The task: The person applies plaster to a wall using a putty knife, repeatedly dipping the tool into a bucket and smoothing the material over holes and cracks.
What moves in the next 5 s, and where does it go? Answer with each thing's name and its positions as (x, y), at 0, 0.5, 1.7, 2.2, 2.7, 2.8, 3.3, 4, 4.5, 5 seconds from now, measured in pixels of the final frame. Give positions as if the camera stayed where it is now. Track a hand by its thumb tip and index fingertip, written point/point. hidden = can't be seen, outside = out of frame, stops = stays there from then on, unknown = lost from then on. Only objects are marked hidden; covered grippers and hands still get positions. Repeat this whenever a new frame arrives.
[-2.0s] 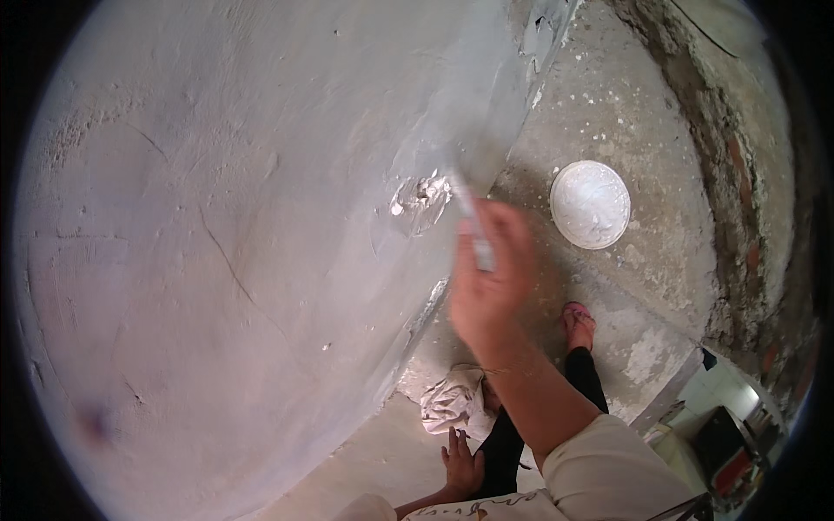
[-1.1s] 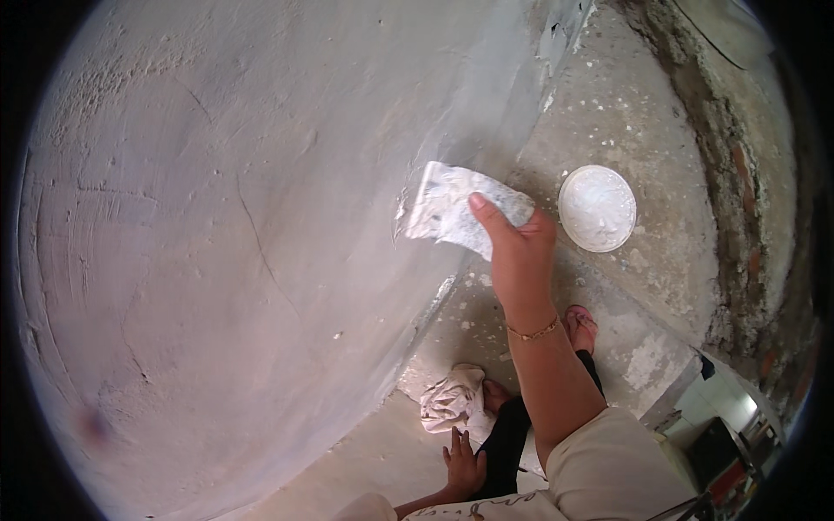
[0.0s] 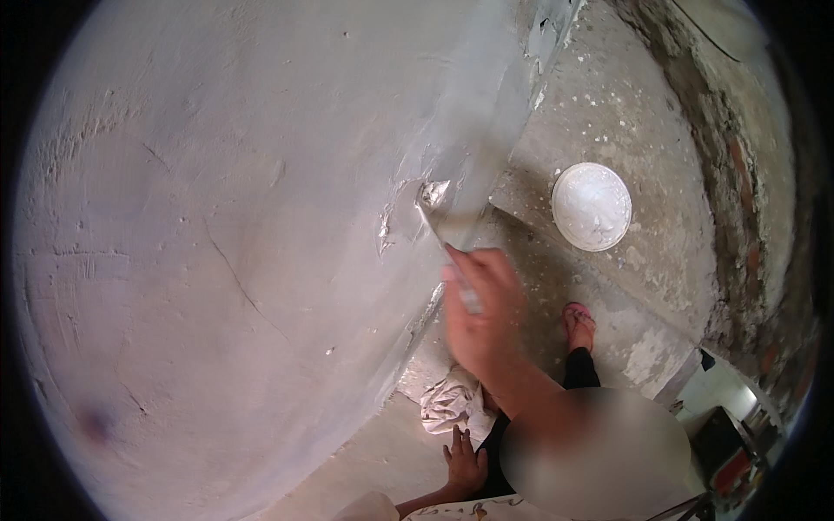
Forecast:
flat metal putty knife: (448, 254) (484, 232) (462, 207) (467, 196) (491, 200) (450, 257) (456, 254) (501, 246) (424, 297) (431, 282)
right hand: (453, 275)/(453, 251) (491, 227)/(498, 224) (480, 201)/(471, 193) (487, 188)/(476, 181) (488, 205)/(492, 190) (460, 271)/(461, 254) (461, 262)/(470, 255) (508, 261)/(504, 241) (445, 317)/(435, 294) (438, 303)/(429, 278)

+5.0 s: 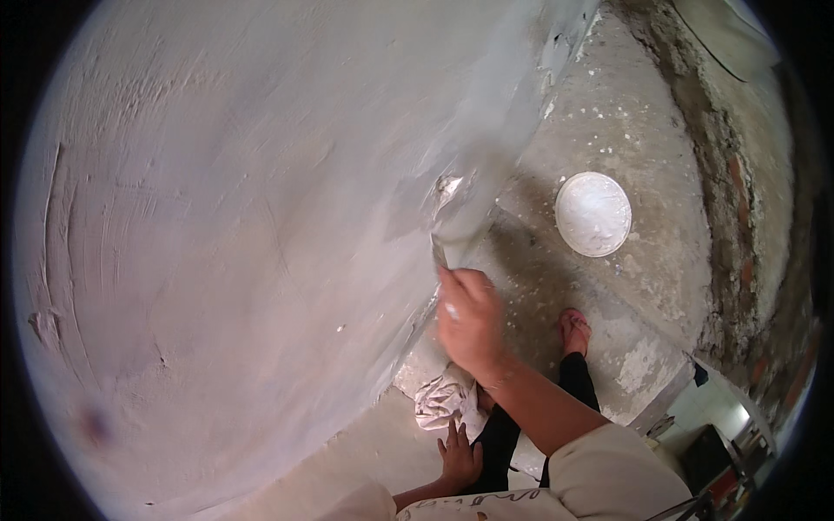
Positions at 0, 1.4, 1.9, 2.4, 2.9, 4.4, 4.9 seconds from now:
flat metal putty knife: (442, 271) (341, 377) (409, 310) (425, 318) (624, 237) hidden (608, 215)
right hand: (446, 292)/(440, 266) (345, 400)/(335, 368) (388, 343)/(389, 307) (426, 338)/(435, 305) (628, 238)/(632, 231) (581, 217)/(577, 209) (610, 220)/(610, 217)

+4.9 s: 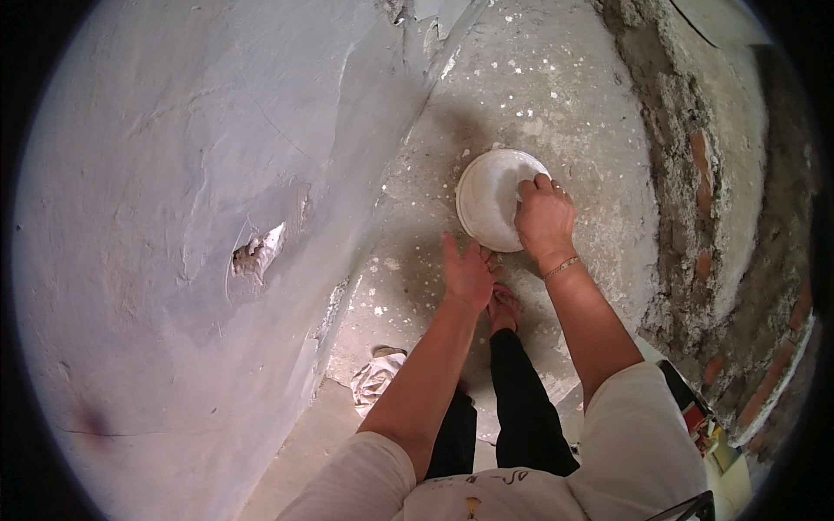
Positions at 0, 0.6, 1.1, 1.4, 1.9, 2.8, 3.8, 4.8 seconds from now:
flat metal putty knife: (524, 193) (529, 200) (534, 206) (482, 220) (324, 270) (268, 313) (301, 326) (376, 262)
left hand: (444, 232)/(488, 231) (441, 228)/(496, 224) (438, 255)/(472, 255) (404, 357)/(411, 352) (399, 441)/(374, 428) (410, 442)/(385, 423) stops
right hand: (527, 199)/(526, 195) (485, 226)/(489, 220) (545, 190)/(539, 182) (503, 224)/(492, 197) (327, 291)/(334, 255) (269, 333)/(262, 300) (325, 347)/(302, 322) (377, 244)/(380, 231)

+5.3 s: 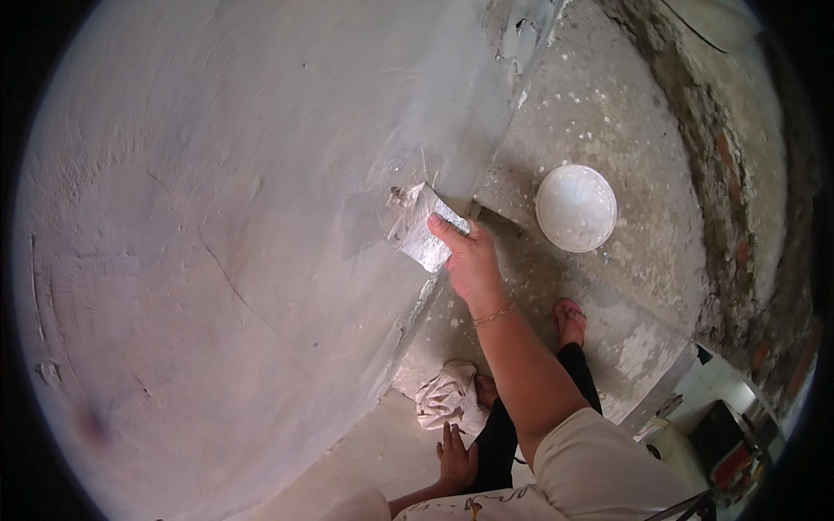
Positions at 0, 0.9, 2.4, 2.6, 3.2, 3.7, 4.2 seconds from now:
flat metal putty knife: (427, 228) (464, 178) (487, 187) (394, 243) (393, 277) (409, 192) (411, 222)
right hand: (436, 220)/(433, 211) (468, 214)/(466, 166) (478, 210)/(474, 179) (414, 283)/(392, 250) (401, 307)/(389, 277) (434, 230)/(417, 192) (408, 256)/(405, 219)

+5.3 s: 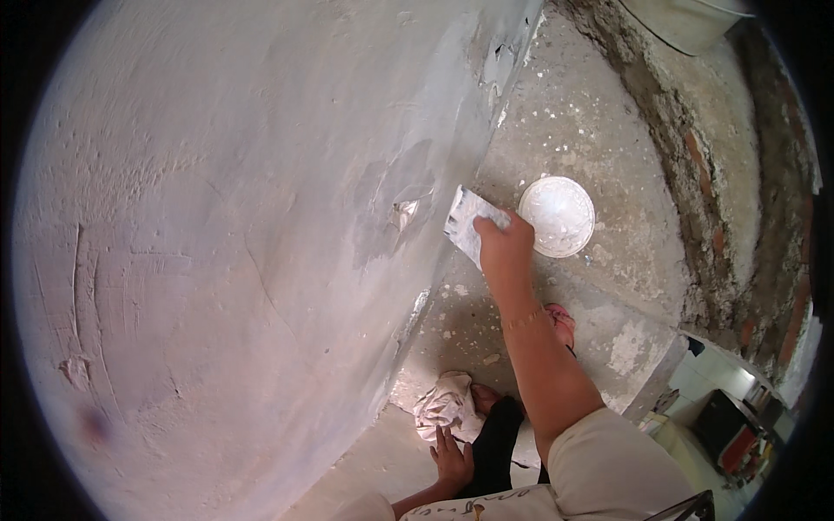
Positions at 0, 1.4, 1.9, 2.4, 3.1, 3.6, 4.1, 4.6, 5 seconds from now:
flat metal putty knife: (476, 225) (435, 244) (427, 277) (413, 286) (576, 317) (614, 305) (624, 303) (635, 249) (624, 241)
left hand: (471, 445)/(446, 430) (470, 445)/(445, 430) (472, 447)/(447, 432) (471, 446)/(446, 431) (471, 406)/(453, 390) (491, 278)/(470, 274) (490, 225)/(490, 244) (493, 233)/(500, 242) (492, 238)/(496, 245)
right hand: (478, 219)/(480, 212) (435, 267)/(436, 227) (435, 302)/(426, 275) (435, 313)/(412, 293) (580, 313)/(580, 304) (618, 301)/(621, 293) (632, 309)/(633, 300) (640, 254)/(641, 248) (631, 245)/(631, 239)

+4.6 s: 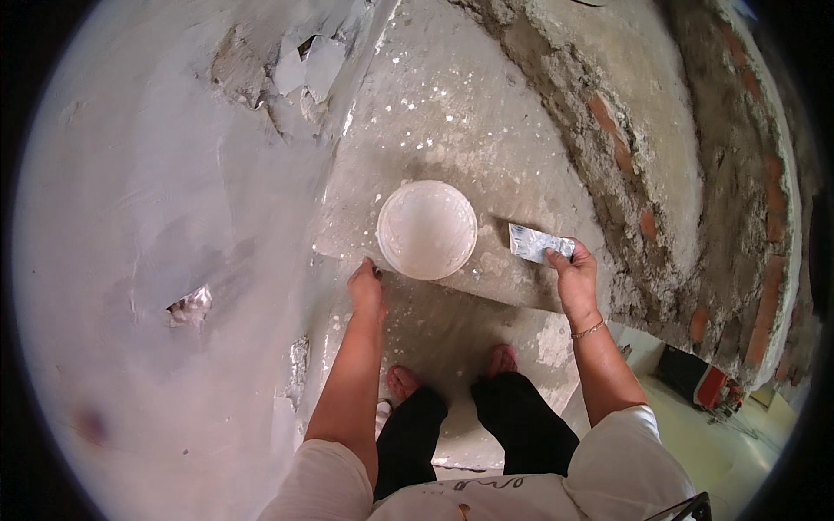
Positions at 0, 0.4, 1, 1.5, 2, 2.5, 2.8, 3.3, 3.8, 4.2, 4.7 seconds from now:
flat metal putty knife: (540, 246) (524, 238) (539, 195) (505, 158) (480, 164) (429, 181) (436, 189) (448, 171) (447, 171) (447, 167) (417, 191)
left hand: (365, 255)/(379, 261) (366, 260)/(373, 266) (366, 255)/(378, 268) (369, 244)/(379, 252) (368, 241)/(376, 247) (372, 237)/(371, 246) (379, 250)/(385, 252) (432, 272)/(363, 233) (445, 274)/(369, 226) (440, 268)/(366, 225) (439, 263)/(366, 222)
right hand: (548, 251)/(547, 244) (534, 242)/(533, 234) (552, 197)/(550, 188) (520, 157)/(515, 144) (491, 162)/(487, 154) (444, 186)/(436, 175) (450, 196)/(446, 184) (462, 188)/(461, 175) (463, 183)/(463, 174) (455, 180)/(457, 169) (432, 194)/(428, 187)

